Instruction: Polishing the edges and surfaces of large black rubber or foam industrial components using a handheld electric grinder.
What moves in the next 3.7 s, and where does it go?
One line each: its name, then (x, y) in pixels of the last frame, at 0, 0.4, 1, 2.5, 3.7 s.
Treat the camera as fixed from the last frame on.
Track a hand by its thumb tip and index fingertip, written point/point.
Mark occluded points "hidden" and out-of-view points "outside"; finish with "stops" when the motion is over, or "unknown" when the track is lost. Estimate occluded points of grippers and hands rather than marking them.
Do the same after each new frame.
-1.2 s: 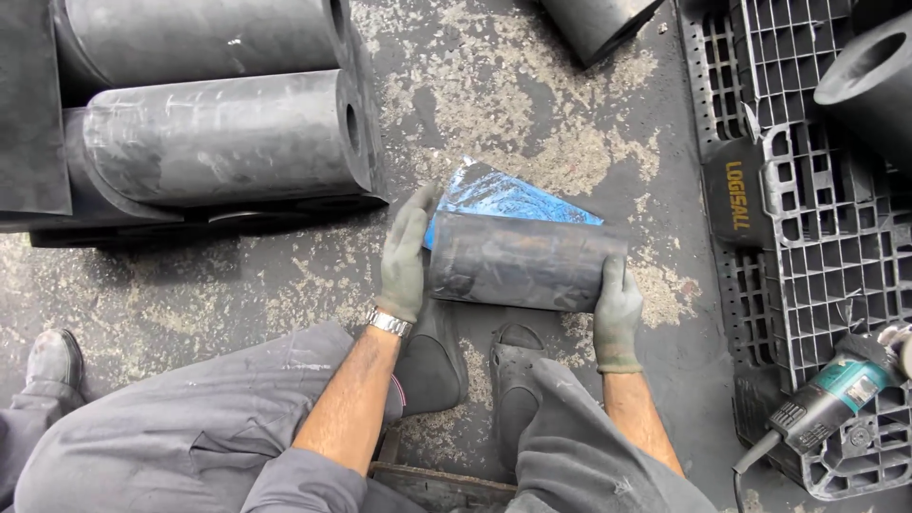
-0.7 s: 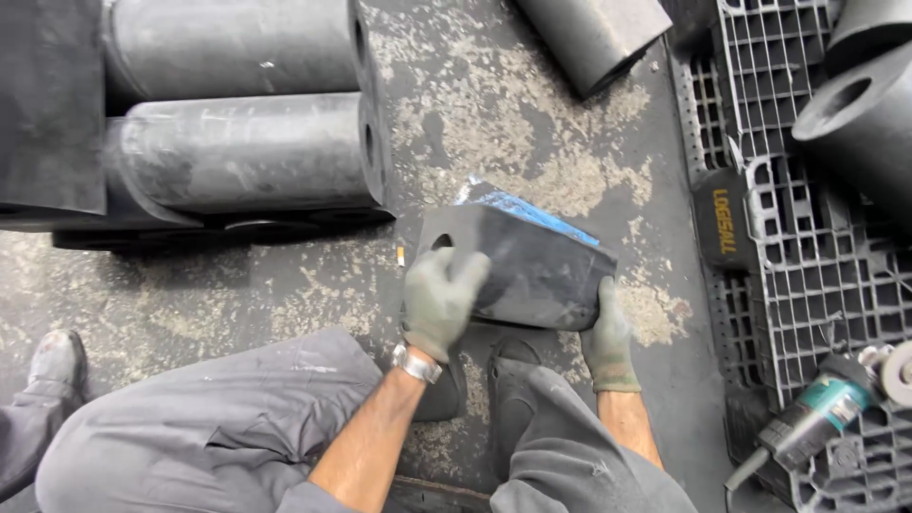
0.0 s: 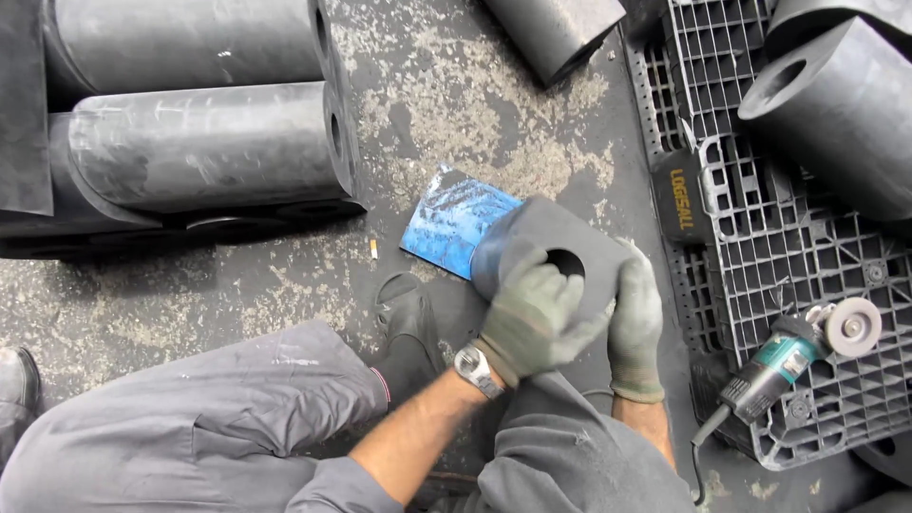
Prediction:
black rubber block with a center hole: (553, 274) (555, 274) (540, 269) (546, 270) (565, 246)
left hand: (605, 330)/(568, 308) (421, 217)/(438, 205) (428, 215)/(455, 216) (480, 233)/(493, 228) (596, 319)/(560, 279)
right hand: (643, 268)/(611, 247) (498, 255)/(546, 186) (514, 182)/(546, 136) (511, 239)/(542, 191) (616, 251)/(583, 242)

